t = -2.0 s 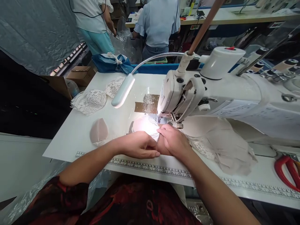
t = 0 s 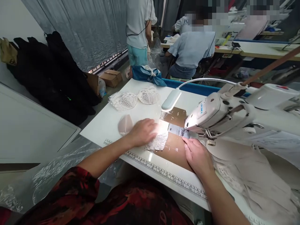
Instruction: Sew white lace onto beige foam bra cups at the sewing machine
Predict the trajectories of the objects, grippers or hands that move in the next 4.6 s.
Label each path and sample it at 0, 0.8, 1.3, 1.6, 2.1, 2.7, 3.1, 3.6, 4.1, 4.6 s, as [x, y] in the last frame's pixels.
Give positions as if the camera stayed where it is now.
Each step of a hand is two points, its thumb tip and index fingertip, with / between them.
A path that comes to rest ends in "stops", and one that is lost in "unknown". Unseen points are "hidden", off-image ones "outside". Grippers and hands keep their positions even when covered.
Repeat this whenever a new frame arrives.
beige foam bra cup with white lace: [156, 136] [154, 134] [129, 123] stops
beige foam bra cup with white lace: [125, 125] [164, 165] [190, 161] [161, 167] [156, 177] [160, 172] [162, 174] [162, 173] [164, 175] [166, 177]
left hand: [156, 132]/[157, 126] [158, 148]/[161, 143] [147, 158]/[151, 135] [153, 161]/[156, 158] [162, 176]/[169, 154] [157, 160]/[158, 162] [152, 160]/[154, 163] [163, 170]/[160, 169] [168, 164]/[165, 167] [158, 163]/[156, 168]
right hand: [188, 144]/[182, 138] [165, 165]/[162, 160] [182, 175]/[180, 166] [174, 176]/[175, 180] [163, 180]/[161, 181] [175, 171]/[175, 176] [170, 170]/[173, 176] [170, 164]/[168, 168] [171, 161]/[173, 166] [185, 170]/[184, 174]

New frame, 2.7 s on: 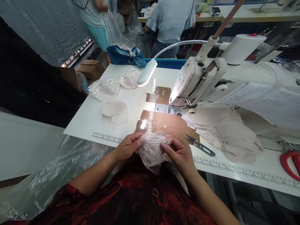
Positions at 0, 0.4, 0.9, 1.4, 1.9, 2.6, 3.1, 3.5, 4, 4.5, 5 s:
beige foam bra cup with white lace: [153, 150] [155, 151] [155, 151] [157, 152] [159, 153] [157, 152] [143, 108] [153, 116] [154, 120] [154, 114] [154, 112]
left hand: [144, 138]/[146, 141] [140, 140]/[142, 142] [151, 146]/[148, 146] [155, 140]/[153, 143] [147, 142]/[146, 147] [166, 137]/[160, 141] [152, 104]/[147, 111] [170, 125]/[163, 126] [169, 117]/[170, 116] [166, 114]/[170, 111] [163, 112]/[168, 107]
right hand: [161, 144]/[163, 149] [157, 145]/[161, 149] [156, 140]/[155, 143] [157, 137]/[160, 141] [168, 140]/[169, 145] [164, 137]/[167, 139] [180, 122]/[175, 121] [174, 123]/[167, 123] [174, 121]/[168, 117] [175, 121]/[167, 115] [176, 122]/[168, 117]

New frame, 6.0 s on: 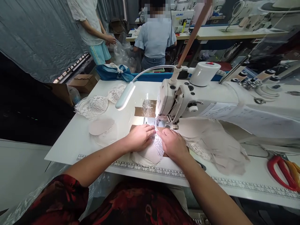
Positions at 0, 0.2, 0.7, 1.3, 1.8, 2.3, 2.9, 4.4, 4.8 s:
beige foam bra cup with white lace: [149, 148] [148, 146] [144, 138] [146, 134] [145, 135] [144, 135] [144, 134] [144, 132] [143, 125]
left hand: [153, 139]/[157, 132] [152, 136]/[157, 130] [149, 132]/[157, 126] [148, 138]/[151, 139] [149, 136]/[148, 139] [149, 137]/[148, 139] [150, 140]/[157, 140] [149, 137]/[157, 132] [149, 129]/[157, 125]
right hand: [163, 138]/[157, 133] [164, 137]/[158, 133] [163, 135]/[158, 129] [167, 135]/[160, 134] [162, 138]/[157, 136] [166, 148]/[156, 144] [165, 149]/[156, 143] [166, 145]/[158, 143] [165, 138]/[159, 136]

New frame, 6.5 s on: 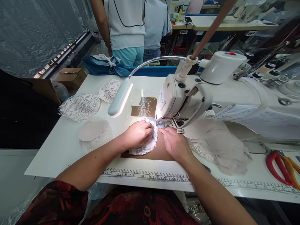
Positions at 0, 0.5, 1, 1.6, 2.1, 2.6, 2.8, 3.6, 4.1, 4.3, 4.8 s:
beige foam bra cup with white lace: [143, 137] [144, 136] [143, 132] [144, 131] [144, 127] [143, 125] [144, 125] [143, 123] [143, 121] stops
left hand: [153, 134]/[153, 133] [153, 136]/[156, 131] [152, 134]/[154, 129] [153, 134]/[157, 130] [153, 133]/[157, 130] [152, 130]/[155, 126] [152, 134]/[156, 130] [153, 135]/[157, 129] [148, 138]/[155, 131] [144, 135]/[151, 133] [146, 134]/[152, 131]
right hand: [167, 135]/[159, 131] [165, 135]/[157, 131] [161, 143]/[155, 142] [163, 136]/[156, 132] [162, 136]/[156, 132] [163, 135]/[156, 128] [164, 134]/[157, 128] [164, 135]/[156, 129] [163, 134]/[157, 130] [162, 133]/[157, 129] [155, 131]/[156, 135]

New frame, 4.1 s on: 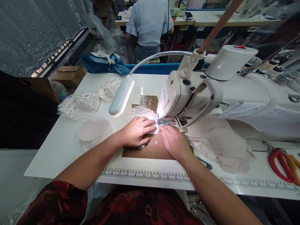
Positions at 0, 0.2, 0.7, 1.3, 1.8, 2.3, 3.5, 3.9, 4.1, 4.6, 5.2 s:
beige foam bra cup with white lace: [144, 120] [145, 120] [143, 118] [143, 118] [143, 121] [144, 120] [143, 118] [143, 118] [143, 116] [142, 114] [133, 110]
left hand: [149, 137]/[157, 129] [145, 134]/[152, 132] [148, 133]/[153, 129] [154, 129]/[153, 131] [152, 135]/[153, 135] [153, 138]/[156, 135] [153, 131]/[158, 127] [153, 130]/[157, 127] [153, 127]/[156, 125] [146, 120]/[149, 115] [97, 119]/[89, 122]
right hand: [164, 132]/[158, 129] [163, 132]/[158, 128] [157, 130]/[157, 134] [156, 131]/[156, 133] [158, 136]/[157, 138] [163, 138]/[157, 135] [164, 135]/[157, 132] [164, 135]/[157, 131] [164, 133]/[157, 127] [163, 133]/[157, 128] [162, 137]/[156, 133]

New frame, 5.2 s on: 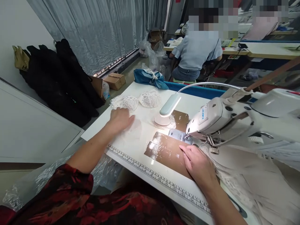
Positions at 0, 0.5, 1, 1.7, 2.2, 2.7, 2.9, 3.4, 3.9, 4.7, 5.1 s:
beige foam bra cup with white lace: [127, 124] [165, 167] [170, 158] [169, 156] [167, 150] [167, 145] [167, 145] [166, 144] [166, 142] [167, 142] [169, 141]
left hand: [136, 116]/[129, 117] [166, 155]/[173, 144] [178, 143]/[182, 139] [179, 153]/[184, 144] [178, 150]/[184, 140] [179, 152]/[185, 148] [179, 152]/[184, 148] [179, 150]/[182, 147] [179, 146]/[182, 142] [177, 144]/[184, 145] [178, 142]/[184, 142]
right hand: [186, 152]/[180, 147] [189, 152]/[183, 149] [184, 153]/[183, 155] [185, 152]/[184, 144] [185, 150]/[184, 142] [193, 151]/[186, 144] [194, 151]/[186, 143] [191, 153]/[182, 146] [190, 151]/[182, 143] [190, 151]/[182, 145] [190, 150]/[183, 142]

